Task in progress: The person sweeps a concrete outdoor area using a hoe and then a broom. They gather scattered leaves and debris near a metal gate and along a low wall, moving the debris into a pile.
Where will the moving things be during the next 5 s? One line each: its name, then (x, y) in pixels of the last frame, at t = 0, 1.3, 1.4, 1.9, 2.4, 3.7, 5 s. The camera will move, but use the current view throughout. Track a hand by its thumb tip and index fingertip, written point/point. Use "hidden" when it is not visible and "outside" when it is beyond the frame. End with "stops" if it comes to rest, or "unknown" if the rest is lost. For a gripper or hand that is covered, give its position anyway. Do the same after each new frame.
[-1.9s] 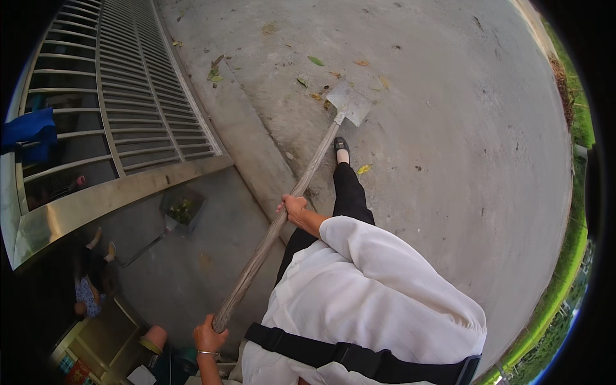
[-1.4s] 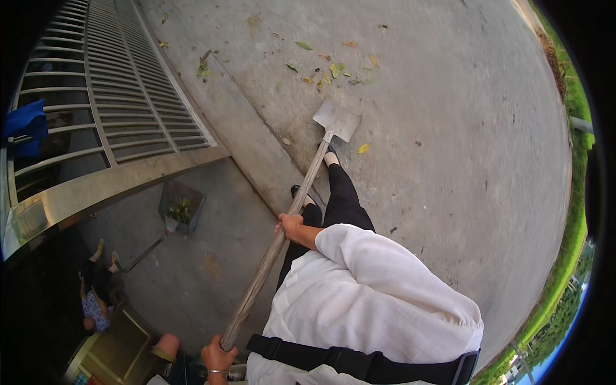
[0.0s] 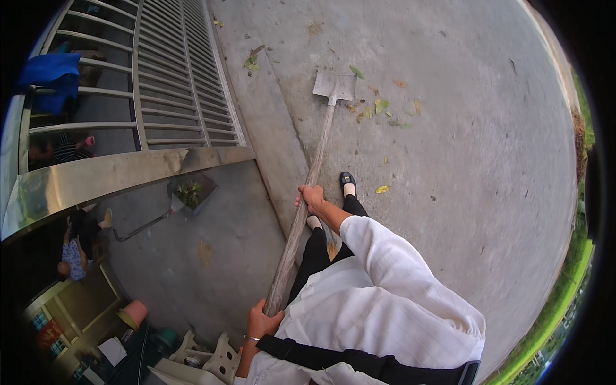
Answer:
wooden-handled metal shovel: (311, 185) (300, 160) (298, 147) (306, 94) (304, 85) (307, 81) (310, 81)
left hand: (281, 310)/(272, 302) (271, 281)/(260, 268) (273, 273)/(261, 262) (283, 219)/(271, 207) (276, 208)/(266, 201) (285, 196)/(280, 192) (297, 181)/(291, 178)
right hand: (300, 186)/(301, 189) (295, 158)/(295, 162) (291, 153)/(291, 156) (298, 110)/(298, 114) (296, 101)/(297, 105) (301, 103)/(302, 107) (307, 95)/(308, 98)

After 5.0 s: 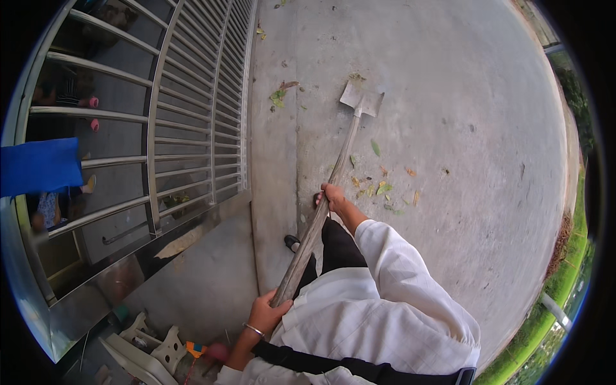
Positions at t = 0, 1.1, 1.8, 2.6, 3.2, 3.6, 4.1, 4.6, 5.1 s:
wooden-handled metal shovel: (330, 188) (284, 247) (283, 242) (287, 237) (272, 239) (270, 235) (282, 221) (316, 206) (290, 217)
left hand: (292, 301)/(286, 288) (269, 357)/(263, 343) (263, 350)/(261, 340) (271, 358)/(262, 342) (272, 355)/(261, 340) (268, 351)/(257, 335) (270, 338)/(258, 322) (274, 323)/(266, 304) (267, 353)/(256, 335)
right hand: (321, 185)/(321, 188) (277, 256)/(278, 259) (277, 244)/(278, 247) (280, 246)/(281, 251) (269, 245)/(270, 248) (267, 237)/(269, 239) (277, 224)/(277, 227) (305, 210)/(305, 214) (276, 241)/(278, 245)

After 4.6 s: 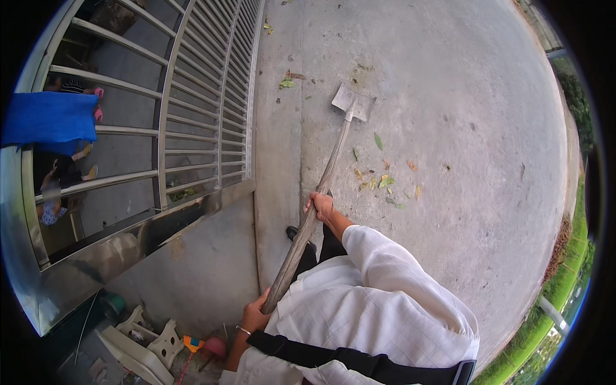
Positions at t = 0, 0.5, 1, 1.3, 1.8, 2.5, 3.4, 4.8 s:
wooden-handled metal shovel: (321, 191) (295, 202) (298, 158) (295, 175) (279, 135) (268, 129) (308, 76) (320, 66)
small clump of green leaves: (286, 83) (286, 83) (311, 45) (335, 54) stops
orange-brown leaf: hidden hidden (291, 59) (291, 59) (291, 59) (291, 59) (322, 26) (325, 24)
left hand: (277, 308)/(270, 288) (269, 340)/(257, 321) (284, 289)/(267, 271) (272, 317)/(260, 296) (252, 270)/(243, 246) (228, 266)/(218, 243) (253, 166)/(249, 146) (256, 154)/(256, 132)
right hand: (310, 196)/(310, 200) (281, 226)/(282, 230) (290, 163)/(291, 167) (283, 192)/(284, 196) (271, 151)/(272, 155) (260, 146)/(262, 150) (300, 93)/(301, 95) (312, 83)/(313, 85)

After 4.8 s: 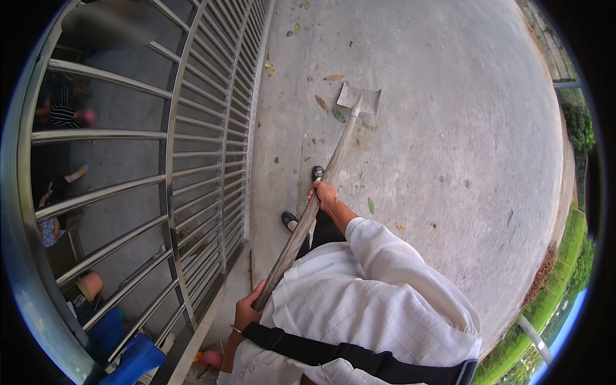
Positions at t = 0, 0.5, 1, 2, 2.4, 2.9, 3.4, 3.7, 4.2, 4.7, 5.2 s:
wooden-handled metal shovel: (324, 184) (322, 181) (326, 171) (294, 194) (297, 186) (278, 211) (279, 202) (279, 206) (274, 149) (288, 139) (290, 93)
left hand: (265, 299)/(264, 281) (265, 302)/(261, 282) (277, 286)/(273, 265) (254, 326)/(248, 309) (257, 314)/(248, 296) (260, 347)/(251, 333) (263, 328)/(252, 313) (259, 333)/(249, 317) (269, 279)/(253, 256) (265, 275)/(251, 253) (271, 186)/(260, 166)
right hand: (314, 184)/(314, 187) (311, 185)/(311, 188) (318, 173)/(318, 175) (282, 206)/(283, 208) (288, 193)/(288, 197) (269, 219)/(271, 223) (271, 209)/(272, 212) (269, 219)/(269, 223) (266, 155)/(267, 158) (277, 151)/(278, 153) (276, 112)/(277, 115)

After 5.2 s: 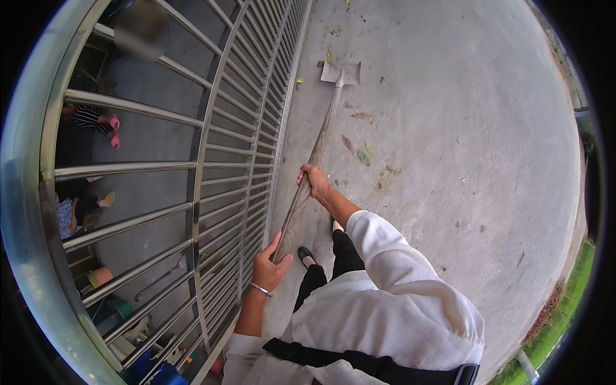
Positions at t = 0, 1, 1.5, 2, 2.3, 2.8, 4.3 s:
wooden-handled metal shovel: (317, 157) (328, 152) (336, 187) (358, 183) (361, 184) (361, 165) (356, 126)
left hand: (290, 259)/(282, 236) (302, 253)/(292, 227) (295, 290)/(288, 263) (319, 281)/(314, 253) (322, 283)/(316, 255) (308, 274)/(301, 242) (286, 243)/(274, 210)
right hand: (301, 168)/(302, 171) (313, 161)/(313, 163) (317, 198)/(317, 200) (338, 190)/(337, 191) (339, 190)/(339, 192) (334, 171)/(333, 172) (343, 142)/(344, 144)

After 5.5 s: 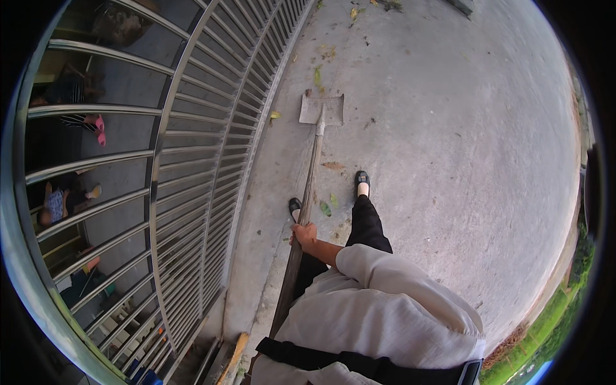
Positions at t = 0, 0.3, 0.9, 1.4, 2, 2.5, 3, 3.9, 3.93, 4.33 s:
wooden-handled metal shovel: (304, 217) (306, 218) (312, 203) (305, 187) (315, 149) (313, 150) (311, 149) (331, 151) (331, 147) (329, 83)
clump of yellow-green leaves and debris: (318, 77) (318, 77) (318, 77) (316, 65) (323, 45) (327, 40) (327, 41) (327, 41) (327, 41) (336, 22)
left hand: (275, 339)/(264, 318) (278, 337)/(266, 315) (286, 319)/(273, 293) (282, 323)/(268, 297) (289, 287)/(279, 255) (289, 292)/(278, 262) (296, 292)/(279, 265) (317, 300)/(301, 269) (317, 298)/(302, 266) (309, 203)/(292, 170)
right hand: (292, 226)/(296, 228) (295, 225)/(298, 227) (302, 207)/(304, 211) (295, 194)/(297, 198) (302, 156)/(303, 159) (297, 159)/(299, 162) (296, 160)/(298, 163) (310, 162)/(311, 166) (311, 160)/(311, 164) (311, 97)/(311, 100)

